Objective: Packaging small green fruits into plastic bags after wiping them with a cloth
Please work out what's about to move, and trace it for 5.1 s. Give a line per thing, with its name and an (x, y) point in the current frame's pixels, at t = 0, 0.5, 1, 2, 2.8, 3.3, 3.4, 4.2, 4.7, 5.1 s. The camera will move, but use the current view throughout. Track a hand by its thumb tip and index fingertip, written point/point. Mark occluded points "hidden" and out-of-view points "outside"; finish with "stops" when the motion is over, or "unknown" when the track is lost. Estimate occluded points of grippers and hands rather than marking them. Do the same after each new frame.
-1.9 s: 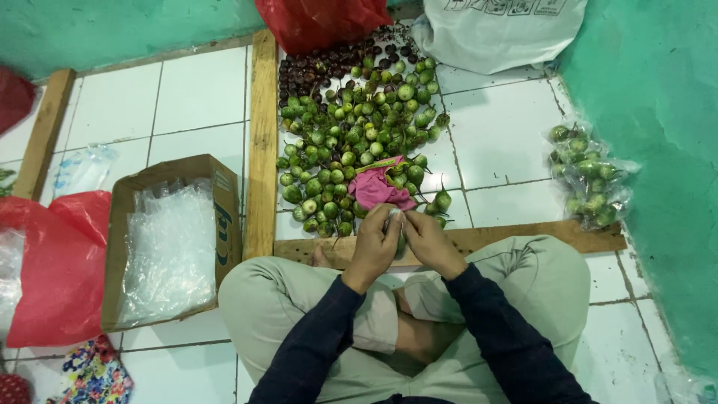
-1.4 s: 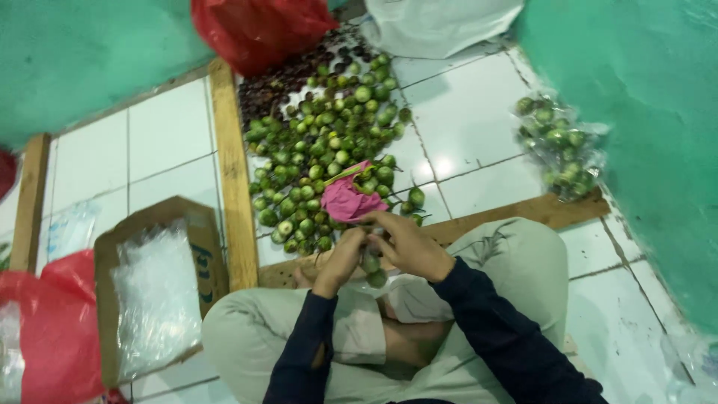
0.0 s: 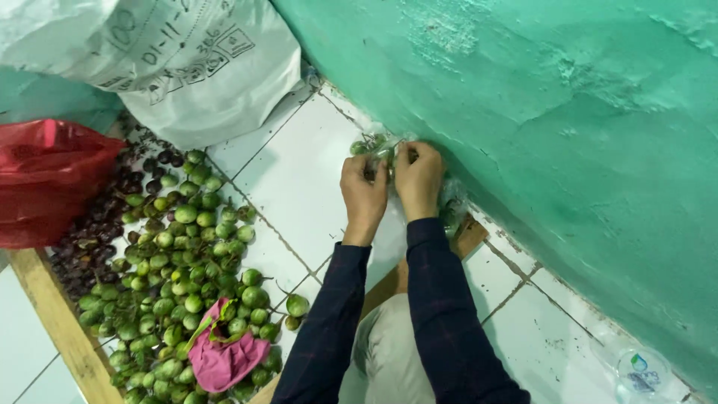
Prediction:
pink cloth with yellow trim: (224, 355) (224, 355) (224, 355) (222, 344) (216, 346) (221, 371) (224, 363) (203, 390) (238, 298) (239, 295)
left hand: (382, 163)/(375, 160) (345, 204)/(338, 192) (246, 403)/(245, 394) (235, 372)/(197, 347) (198, 376)/(194, 361) (201, 352)/(213, 349) (208, 357)/(221, 346) (183, 375)/(160, 358) (269, 323)/(263, 315) (289, 299)/(281, 297)
right hand: (404, 143)/(402, 147) (328, 182)/(334, 160) (236, 324)/(236, 302) (250, 361)/(252, 343) (215, 333)/(227, 336) (163, 402)/(177, 378) (167, 394)/(175, 372) outside (213, 309)/(224, 283) (219, 306)/(226, 288)

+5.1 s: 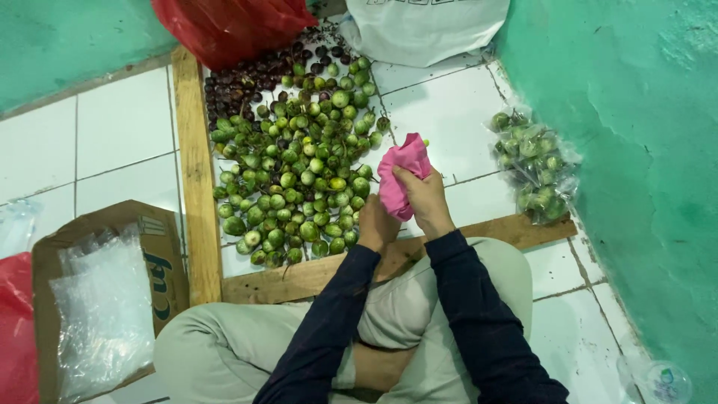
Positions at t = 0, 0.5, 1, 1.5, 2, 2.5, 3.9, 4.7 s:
pink cloth with yellow trim: (402, 172) (354, 196) (362, 199) (357, 195) (353, 205) (358, 200) (364, 203) (364, 200)
round green fruit with stem: hidden hidden (348, 226) (353, 215) (348, 212) (342, 208) (348, 221) (348, 216)
left hand: (398, 210)/(389, 206) (368, 214)/(359, 199) (366, 225)/(361, 203) (352, 218)/(355, 217) (346, 225)/(348, 228) (332, 218)/(332, 216) (340, 220)/(341, 210) (354, 224)/(341, 203)
right hand: (390, 169)/(398, 161) (359, 187)/(357, 184) (356, 193)/(358, 196) (353, 187)/(350, 197) (341, 216)/(343, 196) (357, 183)/(338, 200) (353, 202)/(352, 198) (365, 193)/(353, 199)

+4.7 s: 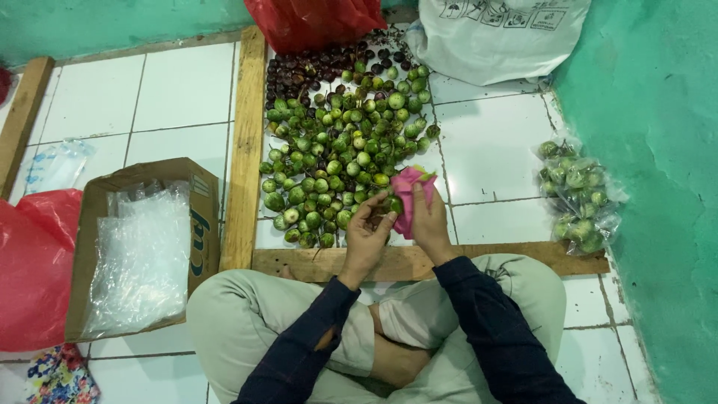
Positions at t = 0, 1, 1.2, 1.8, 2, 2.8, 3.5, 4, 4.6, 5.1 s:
pink cloth with yellow trim: (411, 193) (394, 204) (403, 204) (404, 205) (407, 198) (395, 204) (394, 205) (419, 193) (412, 197) (403, 200)
round green fruit with stem: (392, 205) (384, 221) (383, 225) (381, 217) (391, 216) (376, 223) (379, 227) (393, 208) (389, 214) (383, 222)
left hand: (396, 213)/(388, 193) (395, 224)/(379, 195) (402, 228)/(383, 195) (398, 222)/(390, 196) (402, 224)/(390, 203) (399, 219)/(390, 205) (397, 226)/(382, 190) (393, 214)/(386, 195) (385, 209)/(381, 197) (402, 224)/(395, 216)
right hand: (414, 186)/(400, 191) (377, 217)/(387, 201) (388, 210)/(388, 202) (398, 194)/(393, 198) (404, 195)/(399, 194) (391, 207)/(390, 197) (391, 207)/(391, 200) (421, 179)/(407, 177) (417, 187)/(411, 174) (398, 210)/(410, 168)

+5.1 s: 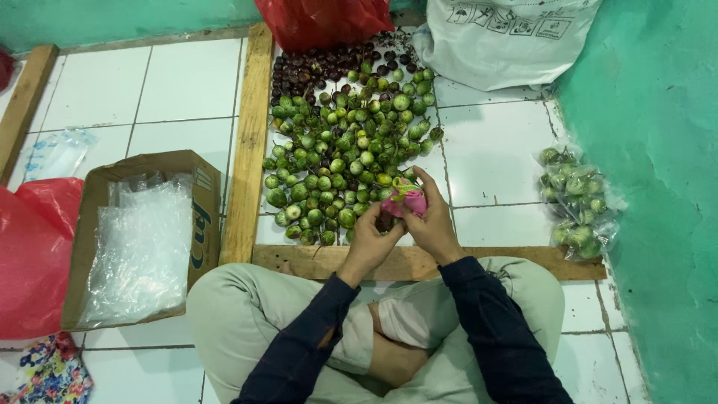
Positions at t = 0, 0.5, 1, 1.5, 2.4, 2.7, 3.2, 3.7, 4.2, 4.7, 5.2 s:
pink cloth with yellow trim: (405, 201) (402, 207) (410, 203) (397, 205) (413, 200) (385, 210) (412, 196) (398, 208) (394, 208) (419, 203) (400, 208)
round green fruit with stem: (384, 222) (386, 217) (389, 211) (380, 225) (389, 208) (386, 208) (380, 208) (385, 229) (388, 219) (392, 209) hidden
left hand: (403, 225)/(396, 217) (392, 219)/(391, 199) (400, 215)/(390, 197) (395, 222)/(389, 197) (381, 197)/(391, 211) (380, 202)/(377, 215) (392, 212)/(388, 211) (402, 232)/(392, 235) (396, 226)/(389, 216) (400, 219)/(396, 198) (382, 208)/(386, 222)
right hand: (400, 211)/(413, 170) (394, 199)/(385, 203) (409, 197)/(401, 191) (393, 204)/(394, 197) (406, 191)/(399, 192) (377, 220)/(384, 190) (416, 188)/(398, 204) (392, 216)/(392, 206) (402, 191)/(390, 207) (413, 187)/(404, 206) (399, 203)/(395, 212)

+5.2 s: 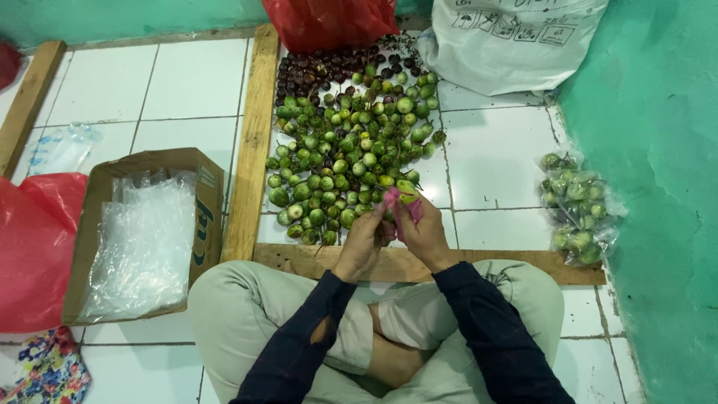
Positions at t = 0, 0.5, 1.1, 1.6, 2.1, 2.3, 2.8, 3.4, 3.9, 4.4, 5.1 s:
pink cloth with yellow trim: (402, 205) (387, 210) (400, 212) (408, 208) (398, 209) (405, 208) (399, 210) (396, 211) (401, 208) (409, 207) (430, 194)
round green fruit with stem: hidden hidden hidden (390, 210) (375, 220) (383, 210) (377, 225) hidden hidden (386, 209) (395, 205)
left hand: (384, 206)/(387, 220) (376, 200)/(383, 216) (393, 222)/(386, 196) (398, 217)/(388, 197) (396, 220)/(387, 197) (395, 214)/(386, 194) (399, 227)/(379, 189) (389, 222)/(386, 202) (395, 224)/(389, 203) (394, 220)/(386, 196) (406, 211)/(402, 190)
right hand: (401, 200)/(396, 210) (382, 221)/(388, 209) (388, 204)/(386, 208) (408, 198)/(403, 213) (392, 207)/(393, 209) (402, 202)/(399, 207) (396, 204)/(397, 213) (387, 210)/(391, 202) (391, 193)/(386, 196) (403, 196)/(398, 194) (425, 189)/(425, 189)

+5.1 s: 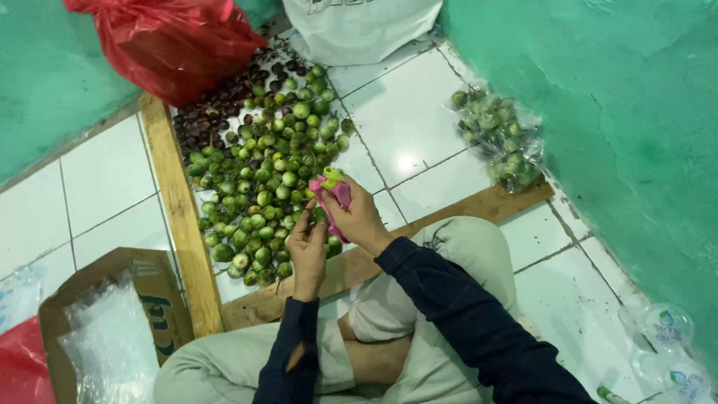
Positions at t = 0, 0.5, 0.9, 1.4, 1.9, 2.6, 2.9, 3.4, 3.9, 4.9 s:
pink cloth with yellow trim: (331, 195) (342, 179) (351, 172) (363, 174) (361, 169) (339, 186) (313, 223) (305, 233) (314, 216) (317, 230)
round green fruit with stem: (317, 214) (337, 245) (351, 265) (355, 260) (350, 261) (344, 263) stops
small green fruit with stem: hidden hidden hidden (362, 219) (344, 213) (316, 204) (314, 209) (308, 218) (303, 228) (294, 256)
left hand: (323, 218)/(312, 199) (358, 233)/(351, 228) (356, 263)/(343, 264) (341, 253)/(327, 247) (378, 221)/(375, 214) (315, 201)/(320, 196) (300, 231)/(303, 227) (302, 233)/(307, 235) (291, 234)/(295, 229) (302, 237)/(302, 234)
right hand: (322, 193)/(325, 192) (333, 178)/(340, 179) (343, 157)/(341, 166) (358, 155)/(356, 155) (364, 150)/(353, 151) (330, 174)/(334, 181) (303, 221)/(305, 212) (298, 234)/(306, 237) (307, 198)/(306, 211) (308, 223)/(307, 226)

